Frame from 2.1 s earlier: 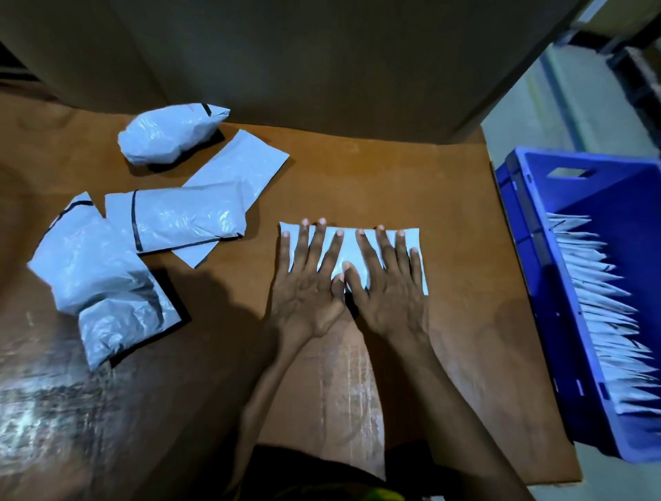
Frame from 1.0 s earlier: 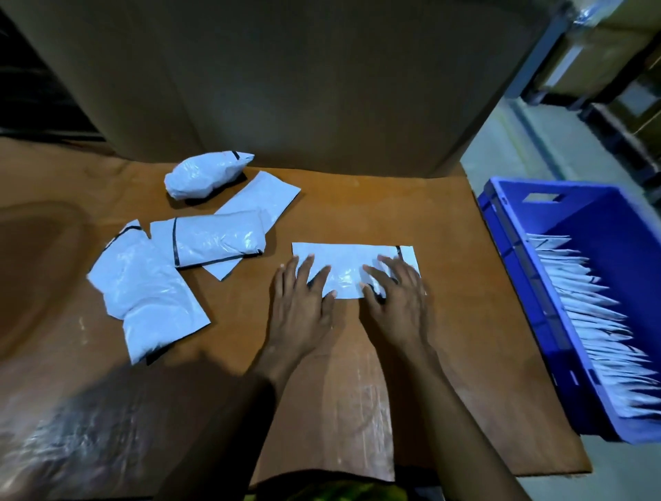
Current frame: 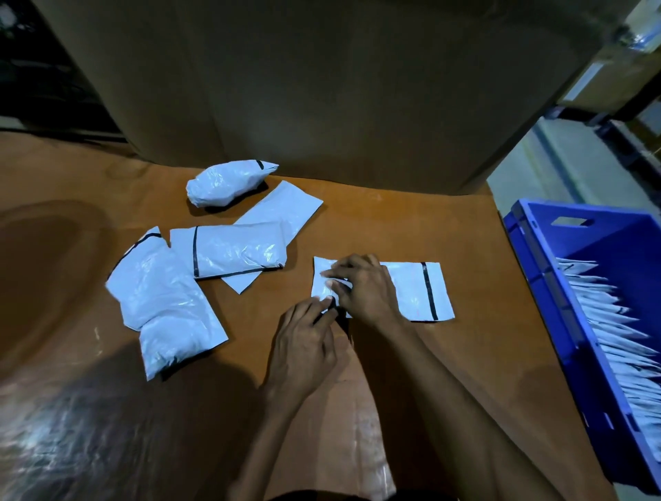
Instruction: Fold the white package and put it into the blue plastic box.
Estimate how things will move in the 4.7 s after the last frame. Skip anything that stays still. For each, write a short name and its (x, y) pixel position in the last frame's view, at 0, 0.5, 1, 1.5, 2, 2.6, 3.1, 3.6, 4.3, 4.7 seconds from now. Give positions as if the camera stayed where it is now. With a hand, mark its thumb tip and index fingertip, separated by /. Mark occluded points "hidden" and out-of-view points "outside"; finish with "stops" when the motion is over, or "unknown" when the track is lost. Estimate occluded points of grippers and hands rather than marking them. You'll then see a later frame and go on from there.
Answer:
flat white package with black stripe: (380, 289) (379, 291) (378, 289) (376, 290) (374, 289) (374, 288) (376, 289) (415, 245) (410, 283) (409, 284)
left hand: (320, 330)/(333, 314) (333, 328)/(339, 313) (365, 305)/(373, 289) (364, 307)/(374, 290) (368, 294)/(364, 257) (371, 294)/(368, 258) (373, 297)/(366, 248) (372, 250)/(388, 235) (381, 295)/(387, 283) (380, 298)/(385, 286)
right hand: (330, 282)/(324, 275) (364, 274)/(362, 265) (408, 308)/(401, 296) (397, 289)/(396, 279) (390, 290)/(395, 260) (387, 293)/(395, 263) (386, 291)/(393, 256) (445, 250)/(438, 238) (417, 304)/(415, 300) (411, 289)/(407, 281)

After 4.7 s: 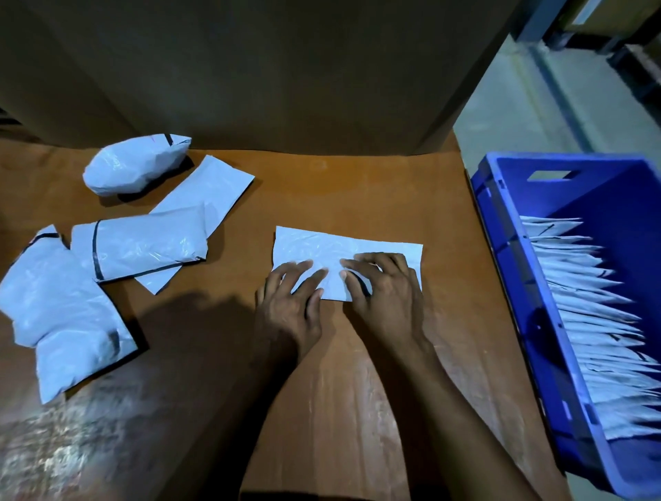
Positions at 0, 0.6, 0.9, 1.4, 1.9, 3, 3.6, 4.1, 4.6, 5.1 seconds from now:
left hand: (313, 287)/(321, 271) (312, 291)/(316, 282) (315, 292)/(320, 272) (333, 281)/(324, 238) (334, 272)/(328, 236) (291, 258)/(274, 226) (322, 262)/(315, 230) (314, 262)/(310, 246) (320, 299)/(330, 278) (279, 328)/(311, 285)
right hand: (350, 274)/(346, 264) (321, 260)/(295, 245) (349, 250)/(328, 235) (353, 272)/(357, 238) (352, 264)/(353, 237) (346, 267)/(360, 237) (342, 255)/(348, 227) (378, 270)/(375, 260) (363, 282)/(356, 280) (328, 261)/(316, 258)

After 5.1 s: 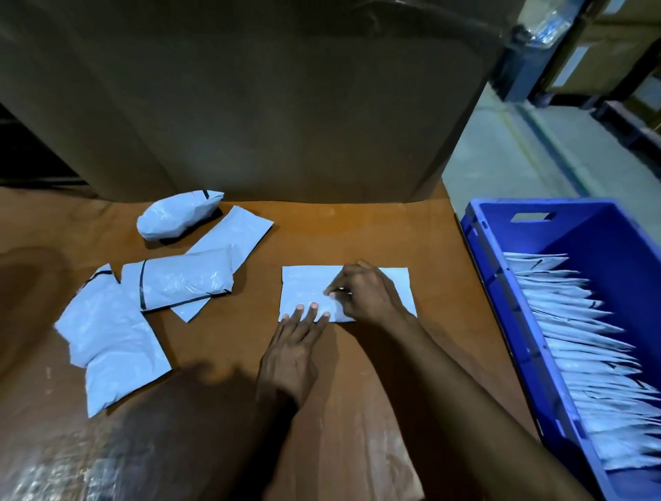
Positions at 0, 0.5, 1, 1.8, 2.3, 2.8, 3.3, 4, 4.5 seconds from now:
flat white package with black stripe: (347, 294) (346, 294) (345, 299) (357, 327) (554, 270) (586, 237) (533, 231) (513, 251) (521, 257)
left hand: (294, 352)/(321, 315) (295, 358)/(323, 320) (299, 346)/(322, 324) (332, 326)/(331, 310) (529, 259)/(511, 252) (556, 224)/(559, 220) (550, 283)/(530, 254) (542, 295)/(532, 277) (540, 288)/(524, 259)
right hand: (336, 293)/(326, 290) (351, 290)/(334, 284) (382, 320)/(385, 313) (385, 341)/(401, 322) (594, 271)/(601, 258) (611, 232)/(598, 219) (577, 225)/(563, 216) (548, 244)/(542, 244) (549, 270)/(538, 265)

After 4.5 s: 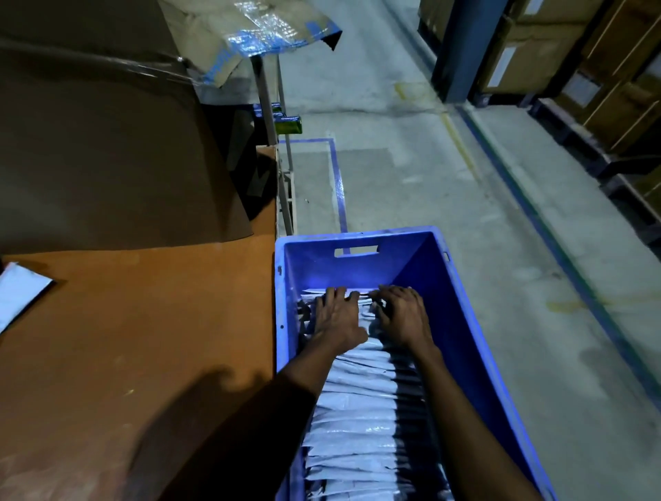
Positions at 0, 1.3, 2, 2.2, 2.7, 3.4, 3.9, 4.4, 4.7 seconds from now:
padded white package with black stripe: hidden outside (16, 331) (80, 347) (105, 361) (120, 364) (122, 364) (112, 362) (115, 361)
left hand: (364, 330)/(356, 296) outside outside outside/(4, 381) (25, 381)/(48, 341) (47, 393)/(59, 347) (55, 399)/(63, 348) (45, 398)/(53, 349) (62, 403)/(67, 386)
right hand: (377, 308)/(373, 300) outside outside (69, 389)/(41, 378) (54, 371)/(79, 345) (69, 382)/(98, 341) (66, 382)/(89, 341) (82, 390)/(90, 368) (104, 402)/(99, 401)

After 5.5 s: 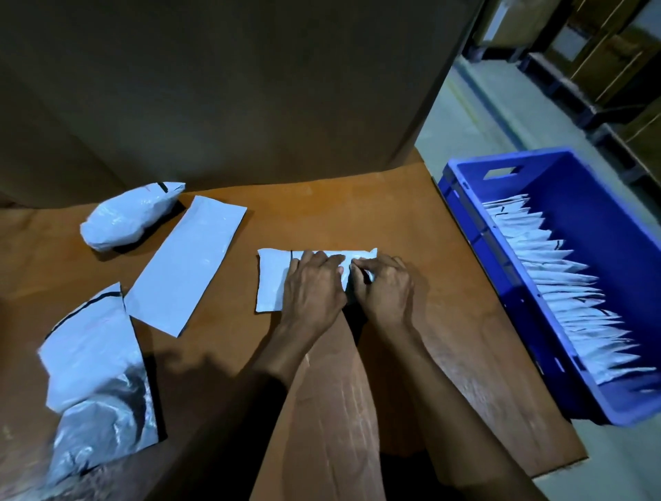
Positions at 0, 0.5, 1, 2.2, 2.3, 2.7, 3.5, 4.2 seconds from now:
padded white package with black stripe: (317, 280) (317, 281) (319, 279) (317, 277) (318, 278) (317, 281) (326, 277) (322, 313)
left hand: (336, 267)/(336, 252) (334, 270)/(338, 265) (316, 284)/(310, 248) (286, 322)/(295, 300) (283, 325)/(296, 303) (273, 333)/(294, 308) (256, 318)/(284, 288) (264, 293)/(263, 281)
right hand: (358, 269)/(357, 265) (356, 264)/(353, 262) (337, 270)/(336, 248) (324, 285)/(317, 274) (310, 282)/(303, 274) (283, 268)/(275, 246) (357, 316)/(359, 284) (367, 284)/(366, 273)

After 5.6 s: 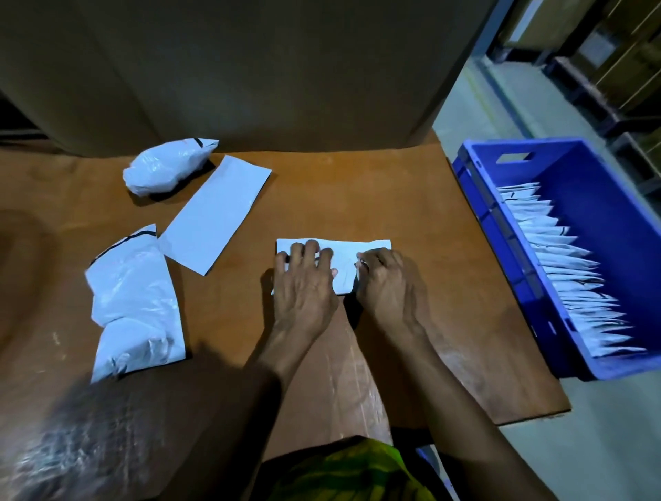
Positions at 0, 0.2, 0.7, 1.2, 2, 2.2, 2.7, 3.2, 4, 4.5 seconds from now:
padded white package with black stripe: (334, 267) (334, 266) (336, 267) (333, 271) (334, 268) (333, 267) (337, 270) (327, 271) (333, 240) (324, 256)
left hand: (329, 273)/(323, 257) (326, 273)/(316, 264) (277, 278)/(284, 272) (265, 284)/(271, 279) (323, 267)/(321, 243) (325, 265)/(322, 242) (300, 251)/(297, 236) (291, 257)/(286, 241) (294, 255)/(302, 243) (312, 289)/(308, 269)
right hand: (364, 270)/(362, 266) (360, 264)/(356, 264) (294, 263)/(288, 244) (287, 267)/(284, 241) (343, 268)/(339, 244) (342, 264)/(337, 242) (329, 260)/(328, 252) (333, 272)/(339, 251) (361, 253)/(357, 243) (346, 274)/(345, 267)

